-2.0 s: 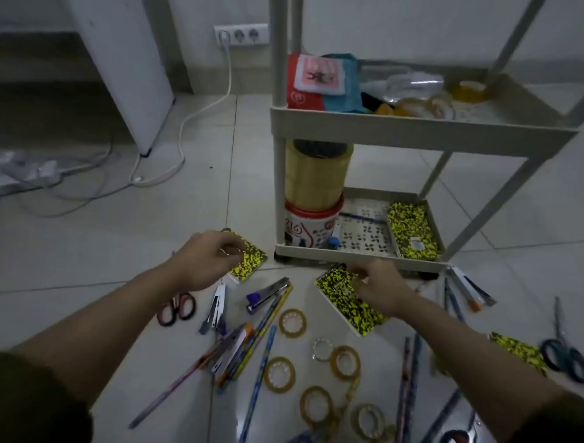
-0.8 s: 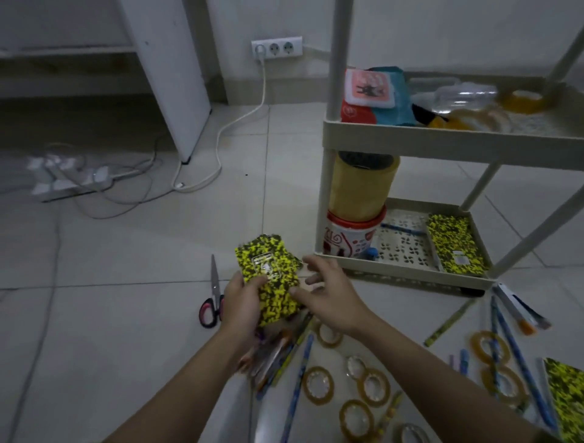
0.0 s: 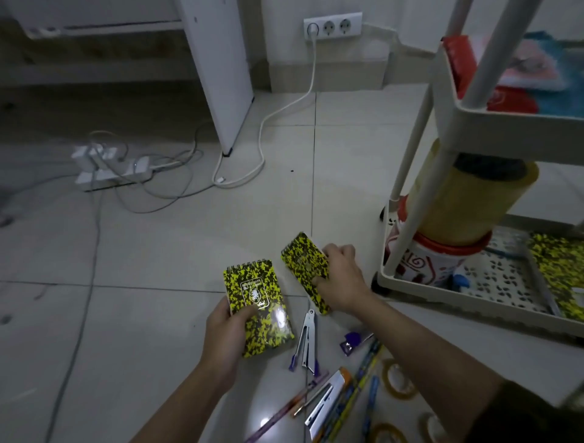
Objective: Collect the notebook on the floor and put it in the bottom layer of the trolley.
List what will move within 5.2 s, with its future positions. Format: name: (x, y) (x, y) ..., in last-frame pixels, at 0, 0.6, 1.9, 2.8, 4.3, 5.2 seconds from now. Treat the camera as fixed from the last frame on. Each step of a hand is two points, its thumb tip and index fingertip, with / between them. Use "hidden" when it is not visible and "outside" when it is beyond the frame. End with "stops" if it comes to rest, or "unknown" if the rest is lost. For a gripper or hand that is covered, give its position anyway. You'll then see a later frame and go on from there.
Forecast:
yellow-black spiral notebook: (258, 306) (363, 310) outside outside (556, 391) hidden
yellow-black spiral notebook: (307, 269) (454, 317) outside (466, 360) (556, 383) hidden
yellow-black spiral notebook: outside outside outside outside (579, 384) outside
left hand: (256, 304)/(258, 295) (378, 311)/(373, 288) outside (496, 412)/(487, 377) (553, 401)/(526, 329) (572, 270)/(555, 259)
right hand: (316, 277)/(321, 257) (433, 299)/(428, 232) outside outside (546, 400)/(572, 352) outside

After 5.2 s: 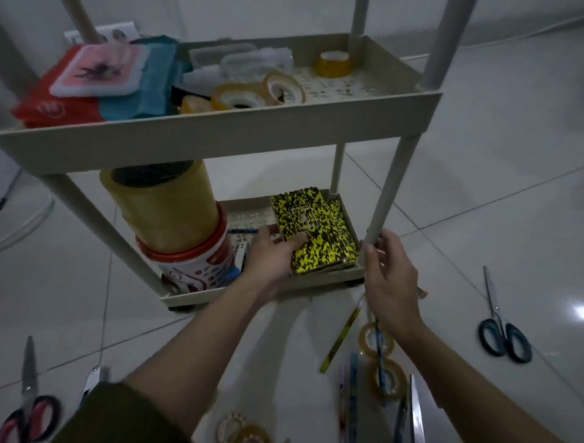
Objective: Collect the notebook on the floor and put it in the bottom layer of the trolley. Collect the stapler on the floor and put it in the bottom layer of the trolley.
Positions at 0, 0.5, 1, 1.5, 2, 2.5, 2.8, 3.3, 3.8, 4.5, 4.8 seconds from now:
yellow-black spiral notebook: (313, 229) (322, 229) (324, 221) stops
orange and silver stapler: (421, 292) (421, 292) (421, 292) (421, 292) (410, 287) (399, 282) (393, 279) (407, 302) (289, 423) (222, 436) (224, 418)
purple and silver stapler: (156, 370) (156, 370) (156, 370) (156, 370) (156, 370) (156, 370) (156, 370) (156, 370) (156, 370) (167, 366) (207, 407)
left hand: (304, 234)/(295, 228) (319, 230)/(312, 231) (321, 226)/(317, 226) (325, 222)/(317, 228) (340, 261)/(345, 211) (331, 254)/(344, 222) (336, 251)/(340, 231) (302, 353)/(318, 346) (186, 439)/(200, 422) (146, 376)/(153, 373) (181, 441)/(185, 434)
right hand: (368, 241)/(364, 226) (366, 243)/(360, 231) (366, 247)/(365, 226) (367, 246)/(357, 230) (367, 245)/(361, 235) (368, 246)/(357, 238) (385, 282)/(381, 261) (403, 300)/(408, 282) (277, 417)/(297, 429) (218, 430)/(231, 440) (210, 384)/(211, 392)

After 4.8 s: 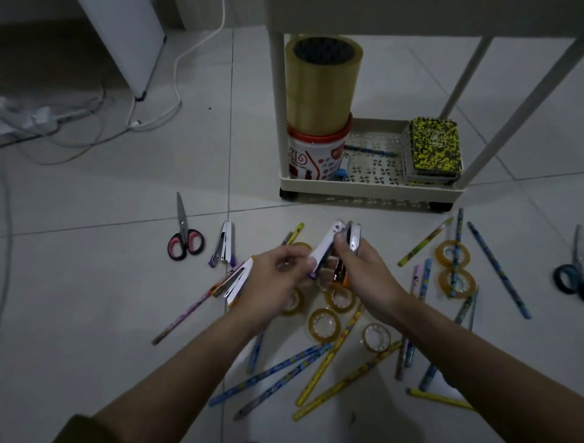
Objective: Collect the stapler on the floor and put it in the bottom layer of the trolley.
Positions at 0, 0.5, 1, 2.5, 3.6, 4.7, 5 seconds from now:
orange and silver stapler: (349, 248) (340, 273) (342, 255) (364, 167) hidden hidden hidden
purple and silver stapler: (326, 248) (324, 278) (328, 259) (351, 170) (353, 163) stops
orange and silver stapler: (235, 280) (245, 271) (226, 234) (324, 188) (327, 188) (355, 147) (372, 141)
purple and silver stapler: (224, 244) (224, 244) hidden (333, 196) (336, 193) (369, 148) (385, 145)
left hand: (313, 258)/(317, 254) (247, 279)/(240, 268) (235, 234)/(215, 236) (337, 192)/(340, 180) (340, 191)/(340, 177) (369, 153)/(374, 139) (372, 146)/(387, 136)
right hand: (332, 233)/(324, 244) (322, 258)/(316, 261) (326, 241)/(318, 243) (361, 156)/(364, 158) (354, 167)/(342, 164) (372, 163)/(367, 143) (380, 166)/(376, 139)

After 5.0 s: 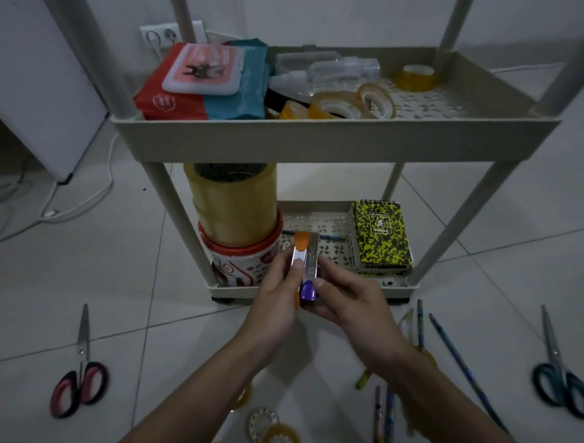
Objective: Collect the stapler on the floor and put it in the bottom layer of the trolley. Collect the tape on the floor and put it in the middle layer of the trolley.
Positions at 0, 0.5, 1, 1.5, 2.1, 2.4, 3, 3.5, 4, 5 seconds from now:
orange and silver stapler: (298, 258) (308, 256) (302, 278) (319, 276) (338, 243) (350, 247) (332, 249) (330, 255) (333, 260) (333, 260)
purple and silver stapler: (310, 267) (343, 245) (317, 260) (321, 263) stops
yellowish tape roll: (240, 396) (240, 396) (240, 396) (240, 396) (240, 396) (240, 396) (240, 396) (240, 396) (240, 396) outside
yellowish tape roll: (281, 435) (281, 435) (281, 435) (281, 435) (281, 435) (281, 435) (281, 435) (281, 435) (281, 435) (250, 438)
left hand: (302, 256)/(317, 247) (309, 260)/(312, 240) (302, 283)/(305, 255) (340, 282)/(317, 220) (340, 301)/(327, 240) (335, 311)/(329, 252) (332, 316)/(317, 251) (327, 306)/(320, 258) (258, 338)/(268, 317) outside/(231, 437)
right hand: (313, 281)/(305, 250) (342, 251)/(341, 221) (319, 259)/(323, 277) (323, 287)/(319, 256) (347, 254)/(342, 241) (352, 229)/(361, 208) (327, 251)/(330, 252) (329, 261)/(329, 273) (294, 347)/(284, 343) outside/(235, 421)

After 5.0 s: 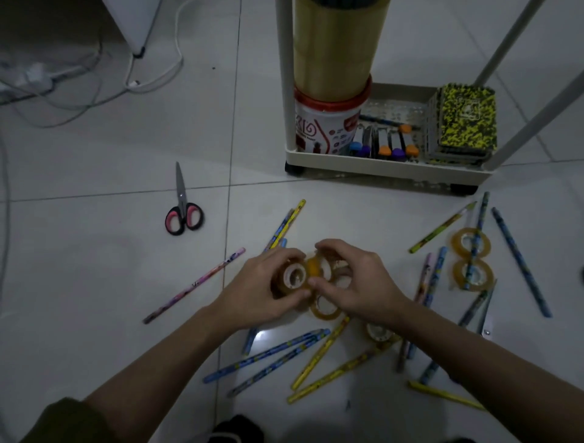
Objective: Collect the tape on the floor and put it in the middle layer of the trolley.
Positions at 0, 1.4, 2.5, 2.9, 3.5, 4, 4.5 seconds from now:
yellowish tape roll: (291, 277) (284, 285) (344, 276) (350, 299) (375, 287) (364, 279) (360, 274)
yellowish tape roll: (285, 281) (286, 290) (353, 278) (362, 301) (386, 289) (374, 280) (369, 276)
yellowish tape roll: (318, 267) hidden (354, 272) (361, 294) (381, 288) (368, 281) (364, 277)
yellowish tape roll: (325, 305) (329, 296) (372, 283) (385, 307) (406, 296) (393, 285) (389, 279)
yellowish tape roll: (473, 274) (473, 274) (473, 274) (473, 274) (477, 276) (473, 269) (467, 238)
blue patterned pencil: (476, 240) (476, 240) (476, 240) (476, 240) (506, 228) (354, 227) (354, 227)
left hand: (311, 290)/(308, 257) (295, 301)/(299, 259) (372, 290)/(364, 251) (388, 338)/(384, 277) (408, 319)/(403, 274) (396, 308)/(390, 269) (394, 302)/(385, 262)
right hand: (309, 280)/(312, 248) (320, 311)/(318, 271) (384, 287)/(356, 280) (395, 309)/(376, 298) (461, 282)/(478, 269) (462, 284)/(471, 243) (452, 249)/(468, 216)

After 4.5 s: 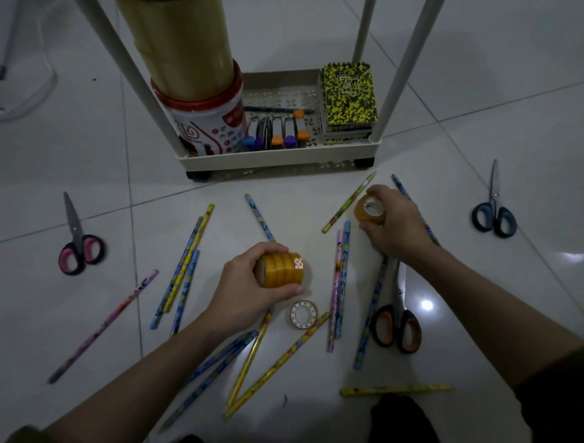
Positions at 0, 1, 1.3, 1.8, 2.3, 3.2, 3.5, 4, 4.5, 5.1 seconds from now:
yellowish tape roll: (266, 270) (188, 276) (163, 278) (144, 299) (129, 312) (154, 297) (129, 221) hidden outside outside
yellowish tape roll: (276, 269) (201, 274) (174, 273) (153, 292) (138, 305) (166, 292) (146, 217) hidden outside outside
yellowish tape roll: (287, 269) (213, 273) (186, 268) (162, 286) (146, 298) (178, 287) (163, 211) hidden outside outside
yellowish tape roll: (297, 268) (226, 272) (197, 262) (171, 280) (154, 290) (190, 282) (179, 206) hidden outside outside
small white-cored tape roll: hidden hidden hidden (217, 288) (220, 290) (207, 275) (189, 182) hidden hidden hidden
small pale tape roll: (303, 314) (303, 314) (303, 314) (302, 313) (246, 280) (250, 264) (257, 193) hidden outside outside
yellowish tape roll: (371, 208) (239, 270) (209, 257) (181, 275) (163, 283) (201, 279) (193, 202) hidden hidden outside
yellowish tape roll: (367, 213) (254, 267) (225, 250) (195, 267) (176, 274) (218, 273) (217, 198) hidden outside outside
left hand: (305, 289)/(291, 251) (250, 304)/(227, 245) (235, 292)/(213, 243) (173, 303)/(185, 258) (142, 312)/(177, 261) (217, 304)/(194, 261) (230, 232)/(182, 171) unknown
right hand: (360, 222)/(368, 188) (236, 283)/(227, 256) (201, 247)/(216, 258) (285, 338)/(289, 298) (243, 302)/(233, 276) (229, 279)/(225, 255) (229, 206)/(227, 177) outside outside outside

